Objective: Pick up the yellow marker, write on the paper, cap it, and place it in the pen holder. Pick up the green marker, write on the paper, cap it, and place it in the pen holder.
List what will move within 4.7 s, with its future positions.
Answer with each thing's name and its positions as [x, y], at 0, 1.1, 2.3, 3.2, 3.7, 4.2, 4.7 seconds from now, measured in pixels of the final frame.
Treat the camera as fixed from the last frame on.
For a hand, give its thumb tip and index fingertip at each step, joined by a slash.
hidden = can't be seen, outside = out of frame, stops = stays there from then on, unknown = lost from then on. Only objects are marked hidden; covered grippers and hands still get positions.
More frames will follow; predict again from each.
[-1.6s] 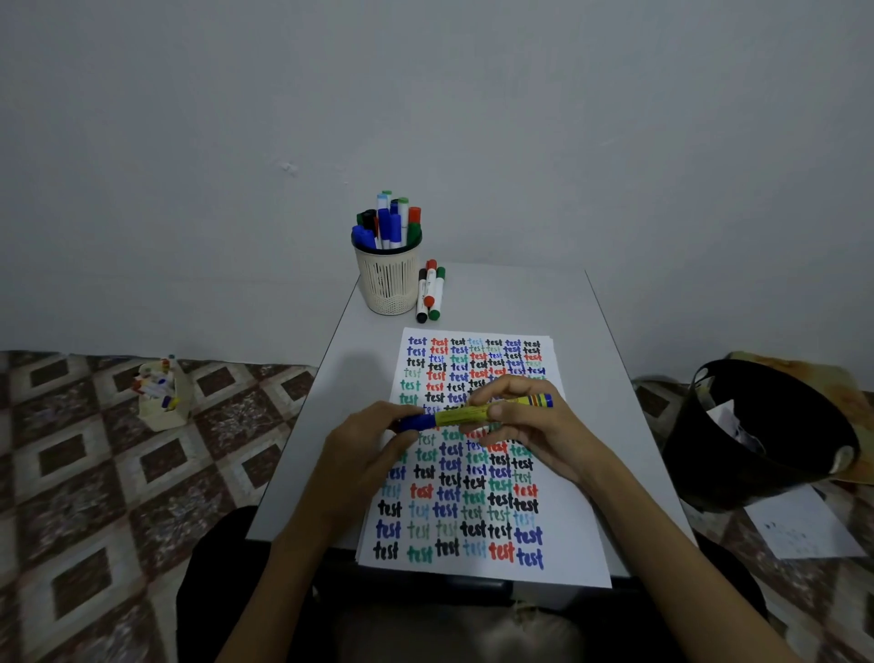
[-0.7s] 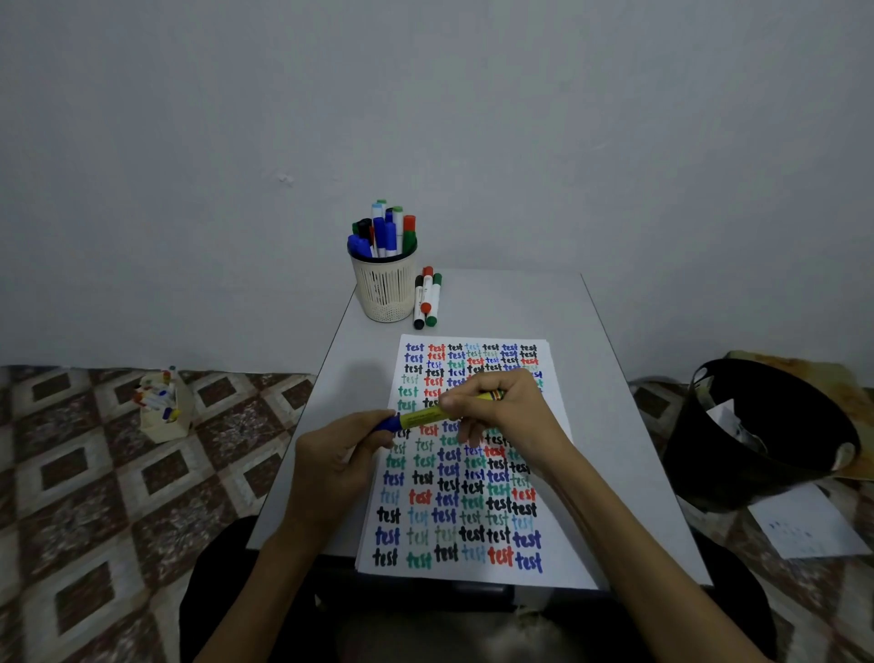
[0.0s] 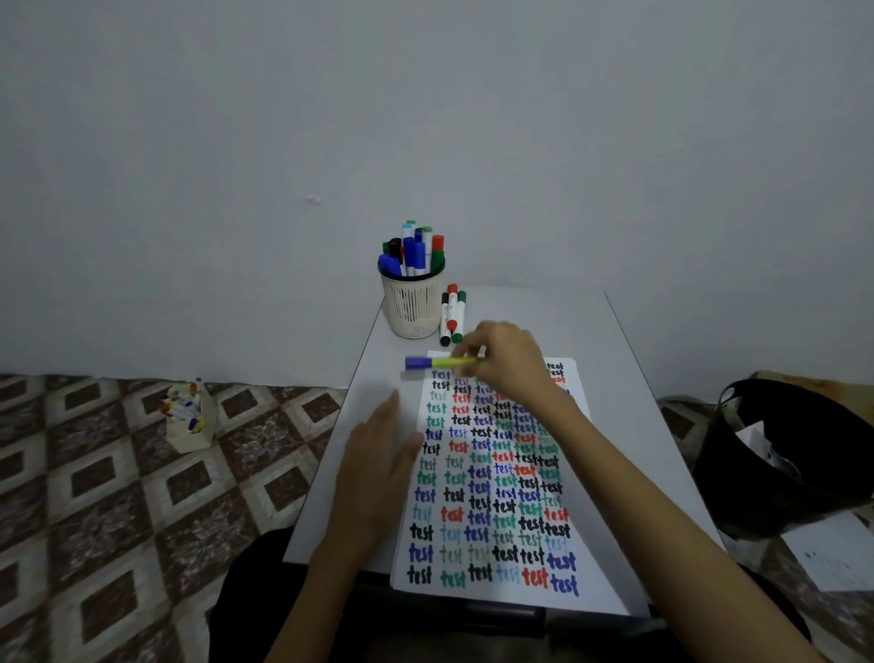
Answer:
yellow marker with blue cap: [447, 362] [410, 248] stops
green marker with white barrel: [460, 316] hidden [468, 312] [514, 314] [504, 406] [527, 414] [533, 414]
green marker cap: [457, 338] hidden hidden [476, 315] [460, 427] hidden hidden
left hand: [421, 430]/[395, 385] [428, 434]/[413, 395] [426, 436]/[414, 398] [428, 433]/[424, 400] [474, 426]/[470, 393] [505, 435]/[517, 429] [510, 439]/[524, 450]
right hand: [448, 370]/[451, 356] [404, 258]/[424, 264] [449, 341]/[468, 314] [530, 316]/[530, 302] [497, 394]/[511, 382] [486, 410]/[498, 417] [489, 412]/[509, 419]

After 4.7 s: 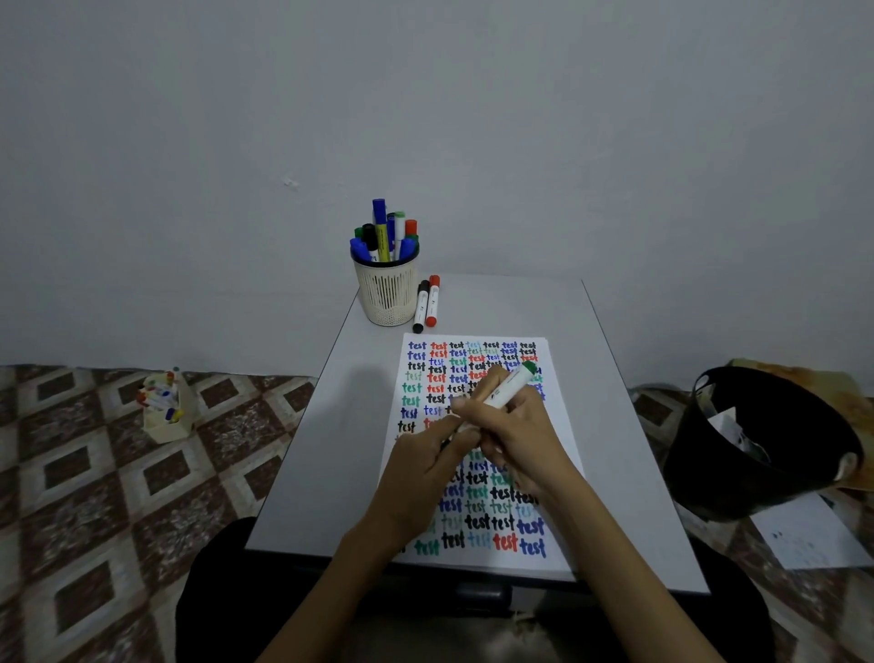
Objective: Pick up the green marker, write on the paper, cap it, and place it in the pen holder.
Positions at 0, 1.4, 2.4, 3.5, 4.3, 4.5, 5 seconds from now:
green marker with white barrel: [497, 399] [570, 377] [572, 378] [578, 377] [546, 375] [506, 399] [456, 425]
left hand: [474, 424]/[488, 435] [432, 447]/[439, 422] [433, 447]/[437, 424] [431, 448]/[436, 424] [411, 434]/[421, 421] [419, 438]/[416, 419] [421, 447]/[410, 426]
right hand: [454, 398]/[475, 405] [527, 395]/[549, 391] [532, 397]/[553, 395] [540, 392]/[559, 391] [532, 374]/[526, 365] [500, 404]/[505, 389] [453, 438]/[463, 418]

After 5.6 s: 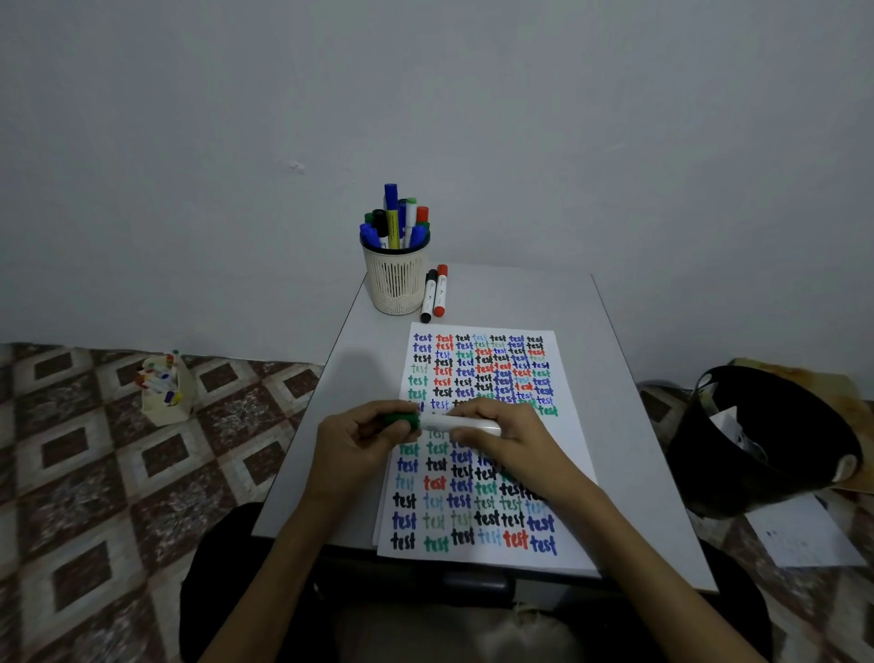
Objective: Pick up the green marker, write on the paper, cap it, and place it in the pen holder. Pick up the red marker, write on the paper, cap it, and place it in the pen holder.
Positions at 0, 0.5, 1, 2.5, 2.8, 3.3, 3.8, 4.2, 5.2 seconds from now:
green marker with white barrel: [451, 424] [449, 420] [455, 283] [406, 226] stops
red marker with white barrel: [441, 290] [441, 290] [441, 290] [451, 294] [486, 296] [436, 379] [442, 391] [445, 392] [582, 376]
green marker cap: [402, 421] [399, 420] [428, 269] [407, 206] stops
red marker cap: [438, 312] [438, 312] [438, 312] hidden [455, 314] hidden hidden hidden [421, 442]
left hand: [408, 428]/[412, 403] [416, 427]/[415, 404] [432, 440]/[414, 363] [433, 427]/[420, 382] [436, 424]/[421, 381] [413, 407]/[427, 405] [424, 418]/[434, 408] [427, 417]/[435, 395] [443, 442]/[442, 414]
right hand: [453, 429]/[444, 421] [446, 419]/[443, 421] [438, 285]/[440, 271] [446, 308]/[455, 298] [510, 276]/[511, 274] [415, 396]/[417, 389] [424, 398]/[436, 411] [433, 402]/[432, 394] [535, 383]/[563, 385]

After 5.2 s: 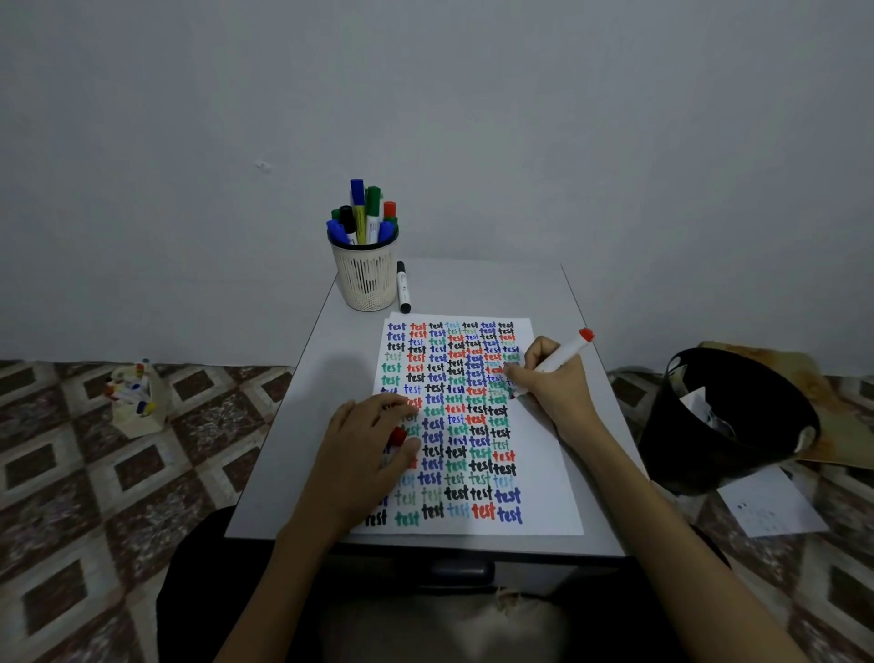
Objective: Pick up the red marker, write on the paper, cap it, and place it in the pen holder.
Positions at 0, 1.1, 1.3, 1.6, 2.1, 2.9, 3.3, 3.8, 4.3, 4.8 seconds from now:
red marker with white barrel: [552, 362] [549, 364] [550, 364] [554, 363] [556, 362] [585, 363] [535, 361] [485, 395] [442, 414] [422, 411]
red marker cap: [397, 436] [397, 436] [397, 436] [397, 436] [396, 436] [393, 433] [396, 417] [406, 419] [390, 420] [373, 415]
left hand: [416, 433]/[416, 406] [416, 433]/[415, 408] [415, 434]/[414, 408] [417, 434]/[414, 408] [418, 434]/[415, 407] [399, 441]/[413, 399] [403, 426]/[405, 402] [411, 429]/[413, 400] [393, 434]/[395, 406] [391, 421]/[384, 402]
right hand: [506, 371]/[533, 372] [511, 376]/[530, 375] [511, 380]/[531, 377] [516, 378]/[536, 376] [523, 374]/[540, 376] [531, 346]/[559, 357] [518, 360]/[515, 352] [472, 401]/[477, 391] [440, 424]/[436, 405] [421, 410]/[418, 411]

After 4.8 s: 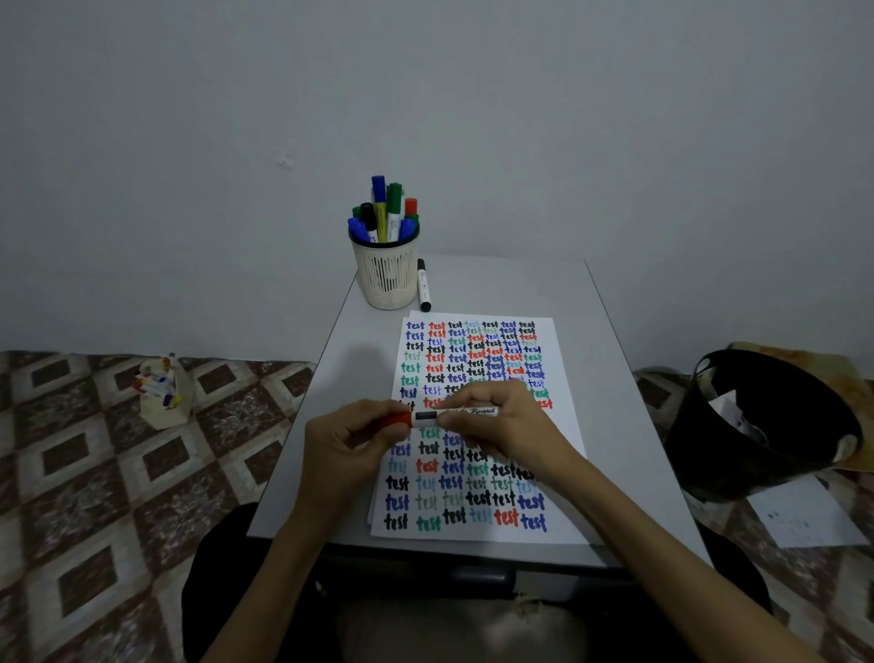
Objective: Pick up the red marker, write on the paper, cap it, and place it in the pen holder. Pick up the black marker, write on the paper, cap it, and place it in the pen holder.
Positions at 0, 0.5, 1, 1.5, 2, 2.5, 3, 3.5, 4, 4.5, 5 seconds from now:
red marker with white barrel: [444, 414] [418, 400] [393, 180] [377, 210] stops
black marker with white barrel: [423, 284] [423, 284] [423, 284] [423, 284] [420, 286] [457, 274] [444, 381] [444, 394] [463, 386] [589, 375] [582, 380]
red marker cap: [395, 418] [371, 400] [405, 138] [375, 177] stops
black marker cap: [426, 306] [426, 306] [426, 306] [426, 306] [423, 306] [431, 286] [411, 416] [407, 430] [404, 446] [424, 439] [428, 439]
left hand: [412, 424]/[404, 405] [384, 407]/[373, 377] [400, 402]/[391, 368] [400, 411]/[390, 367] [400, 408]/[391, 368] [405, 402]/[391, 369] [433, 414]/[423, 380] [421, 420]/[431, 410] [440, 429]/[444, 406] [449, 448]/[434, 380] [445, 445]/[441, 404]
right hand: [442, 414]/[440, 414] [405, 401]/[399, 388] [396, 180]/[402, 175] [376, 214]/[388, 221] [411, 293]/[427, 278] [474, 258]/[476, 261] [442, 353]/[456, 358] [405, 400]/[425, 401] [431, 387]/[445, 388] [533, 372]/[561, 376] [538, 387]/[560, 389]

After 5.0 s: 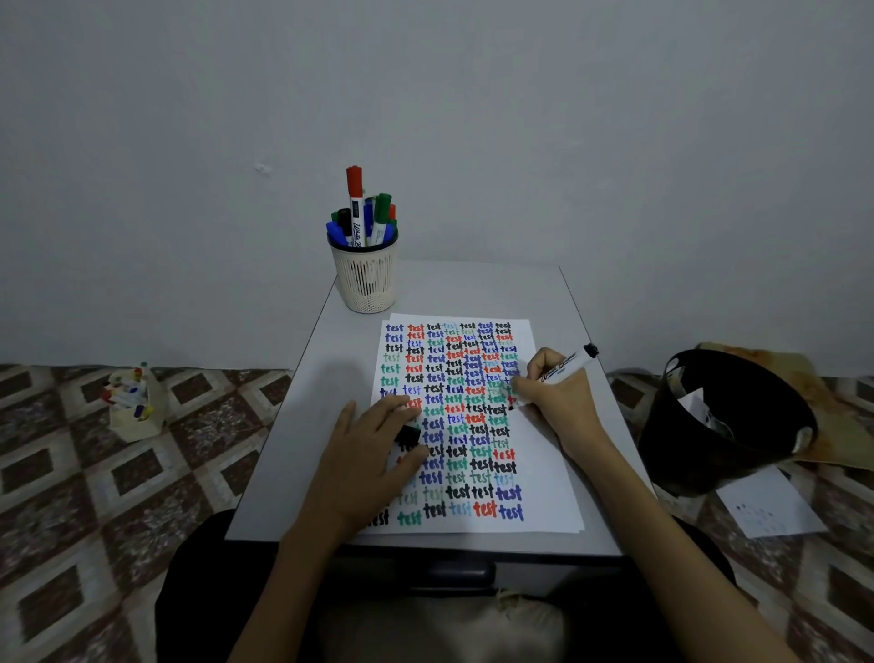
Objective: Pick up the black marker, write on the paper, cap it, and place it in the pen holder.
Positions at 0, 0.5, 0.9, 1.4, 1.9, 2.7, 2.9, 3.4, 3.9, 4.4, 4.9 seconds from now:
black marker with white barrel: [554, 376] [554, 377] [555, 374] [561, 374] [568, 374] [584, 370] [573, 371] [492, 398] [462, 416] [432, 417] [415, 382]
black marker cap: [407, 436] [407, 437] [406, 436] [406, 436] [406, 436] [405, 438] [402, 435] [407, 420] [409, 423] [382, 417] [384, 389]
left hand: [424, 442]/[420, 403] [424, 441]/[419, 402] [424, 442]/[419, 403] [426, 441]/[420, 404] [426, 442]/[420, 405] [426, 444]/[419, 400] [399, 442]/[411, 402] [411, 424]/[410, 403] [418, 428]/[420, 407] [388, 418]/[394, 398] [389, 401]/[373, 365]
right hand: [514, 385]/[535, 386] [514, 384]/[531, 386] [519, 388]/[535, 387] [522, 388]/[542, 386] [527, 385]/[542, 385] [532, 359]/[565, 372] [537, 356]/[553, 361] [492, 403]/[490, 388] [467, 423]/[464, 404] [434, 424]/[426, 416] [408, 382]/[395, 370]

